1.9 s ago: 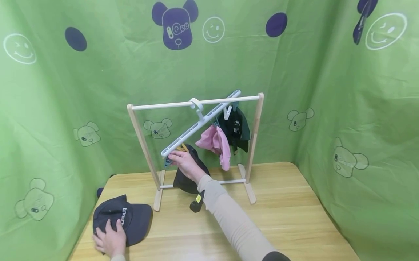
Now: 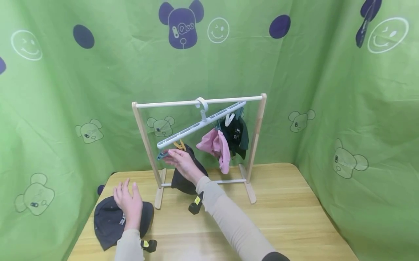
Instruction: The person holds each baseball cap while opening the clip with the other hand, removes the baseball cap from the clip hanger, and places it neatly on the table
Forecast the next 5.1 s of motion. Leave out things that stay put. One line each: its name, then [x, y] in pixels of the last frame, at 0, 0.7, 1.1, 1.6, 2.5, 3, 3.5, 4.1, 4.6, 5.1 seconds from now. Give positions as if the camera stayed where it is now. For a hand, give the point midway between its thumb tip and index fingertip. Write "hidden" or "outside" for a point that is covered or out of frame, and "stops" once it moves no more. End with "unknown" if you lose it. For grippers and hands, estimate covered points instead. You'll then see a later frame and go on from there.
navy baseball cap with white lettering: [187, 173] [187, 173] [187, 173] [187, 173] [172, 160] [174, 163] [175, 168] [175, 172] [174, 178] [171, 180]
pale blue clip hanger: [204, 123] [196, 123] [196, 123] [196, 123] [196, 123] [196, 125] [196, 125] [195, 125] [198, 126] [200, 126]
left hand: [143, 180] [153, 172] [154, 166] [158, 158] [170, 151] [176, 156] [177, 163] [175, 166] [172, 168] [170, 169]
right hand: [178, 151] [181, 151] [186, 148] [190, 140] [189, 132] [188, 131] [182, 131] [176, 133] [179, 136] [180, 135]

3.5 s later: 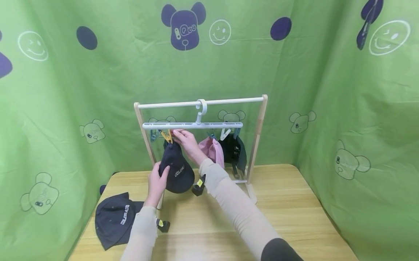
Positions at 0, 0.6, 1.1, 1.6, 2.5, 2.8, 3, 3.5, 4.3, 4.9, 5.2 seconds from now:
navy baseball cap with white lettering: [176, 168] [175, 172] [173, 178] [170, 181] [173, 183] [174, 184] [174, 184] [175, 188] [171, 190] [166, 192] [165, 193]
left hand: [178, 163] [176, 166] [173, 169] [171, 169] [173, 170] [174, 171] [175, 171] [175, 173] [167, 178] [161, 183] [158, 185]
right hand: [183, 131] [178, 133] [180, 136] [182, 136] [186, 137] [188, 138] [188, 138] [188, 138] [185, 139] stops

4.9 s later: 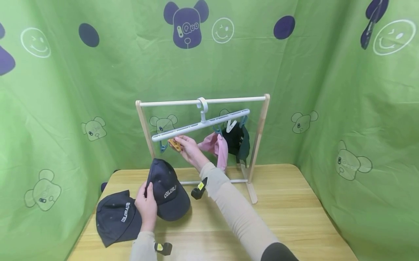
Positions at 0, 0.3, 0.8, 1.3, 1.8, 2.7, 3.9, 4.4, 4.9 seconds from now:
navy baseball cap with white lettering: [168, 190] [167, 192] [163, 195] [159, 199] [156, 202] [152, 205] [153, 207] stops
left hand: [161, 181] [159, 183] [154, 188] [149, 192] [145, 195] [143, 199] [147, 204] [147, 207] [145, 208]

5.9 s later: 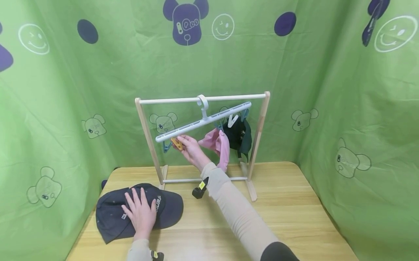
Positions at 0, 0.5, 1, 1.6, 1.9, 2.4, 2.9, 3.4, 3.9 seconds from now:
pale blue clip hanger: [205, 120] [205, 120] [205, 121] [204, 121] [203, 121] [200, 123] [198, 122] [190, 122] [190, 122]
left hand: [160, 193] [161, 197] [160, 199] [159, 197] [158, 195] [160, 191] [166, 186] [171, 180] [176, 174]
right hand: [188, 137] [188, 137] [188, 137] [187, 137] [185, 137] [183, 135] [183, 137] [187, 138] [202, 135]

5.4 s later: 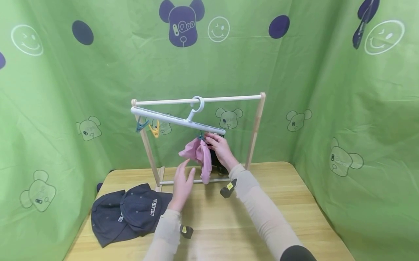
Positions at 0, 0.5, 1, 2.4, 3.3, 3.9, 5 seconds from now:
pink baseball cap: [199, 156] [199, 156] [199, 159] [199, 166] [201, 168] [203, 172] [207, 184]

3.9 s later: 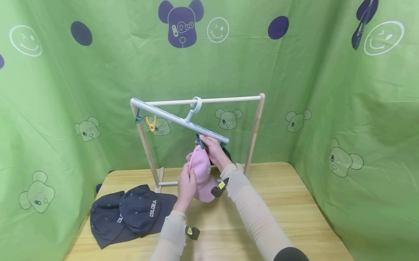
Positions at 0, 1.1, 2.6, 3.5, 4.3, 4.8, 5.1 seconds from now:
pink baseball cap: [202, 173] [206, 185] [189, 190] [181, 194] [179, 198] [178, 202] [177, 204]
left hand: [204, 164] [207, 170] [189, 176] [182, 185] [176, 193] [173, 199] [171, 201]

